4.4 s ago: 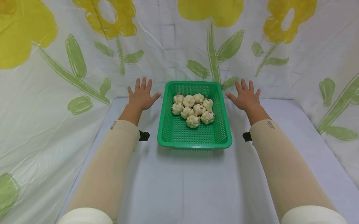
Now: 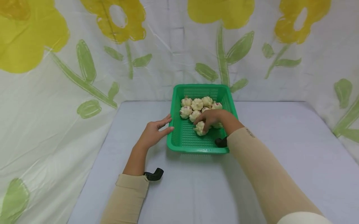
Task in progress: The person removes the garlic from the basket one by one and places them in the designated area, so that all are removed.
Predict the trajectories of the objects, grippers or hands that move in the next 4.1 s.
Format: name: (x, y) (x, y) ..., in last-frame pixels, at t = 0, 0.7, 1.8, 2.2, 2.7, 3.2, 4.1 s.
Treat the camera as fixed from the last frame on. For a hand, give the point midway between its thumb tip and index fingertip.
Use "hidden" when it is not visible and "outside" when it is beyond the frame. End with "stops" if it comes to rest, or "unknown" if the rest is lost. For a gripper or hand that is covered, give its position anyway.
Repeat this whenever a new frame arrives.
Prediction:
white garlic bulb: (200, 128) (200, 128) (197, 125) (196, 123) (196, 118) (197, 114) (206, 102)
right hand: (195, 128) (197, 128) (194, 126) (194, 123) (193, 118) (194, 114) (203, 101)

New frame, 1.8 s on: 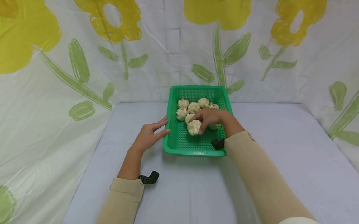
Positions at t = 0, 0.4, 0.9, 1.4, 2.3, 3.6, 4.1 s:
white garlic bulb: (194, 127) (193, 124) (193, 120) (194, 115) (203, 103) (241, 95) (252, 101)
right hand: (191, 128) (190, 125) (190, 120) (191, 115) (200, 102) (239, 95) (250, 101)

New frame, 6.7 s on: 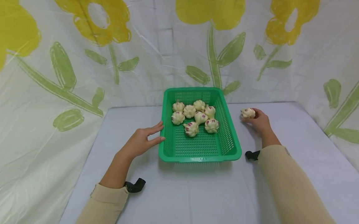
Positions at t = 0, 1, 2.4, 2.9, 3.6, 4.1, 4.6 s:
right hand: (245, 114) (246, 113) (228, 101) (203, 108) (188, 122) (188, 125) (187, 127)

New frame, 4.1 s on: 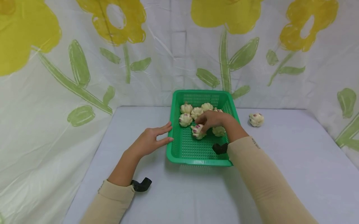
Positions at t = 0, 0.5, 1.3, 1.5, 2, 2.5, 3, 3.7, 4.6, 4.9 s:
purple-streaked garlic bulb: (198, 131) (198, 131) (198, 131) (198, 131) (198, 130) (196, 128) (193, 123) (194, 109) (199, 99) (201, 96)
right hand: (195, 127) (195, 129) (195, 130) (194, 131) (195, 130) (193, 127) (191, 121) (193, 107) (198, 97) (199, 94)

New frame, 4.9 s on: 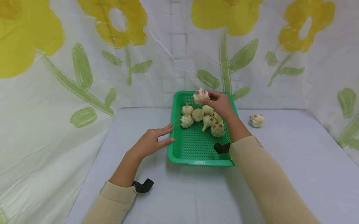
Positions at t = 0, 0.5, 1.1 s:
purple-streaked garlic bulb: (201, 96) (208, 90) (242, 86)
right hand: (200, 95) (207, 89) (241, 86)

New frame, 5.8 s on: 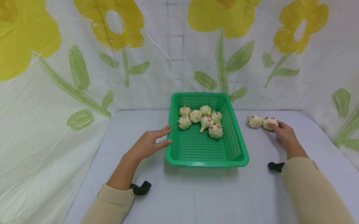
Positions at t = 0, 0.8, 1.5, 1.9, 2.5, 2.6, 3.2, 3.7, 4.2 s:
right hand: (272, 121) (276, 111) (238, 109) (210, 109) (186, 108) (184, 108) (182, 110) (182, 115) (182, 120)

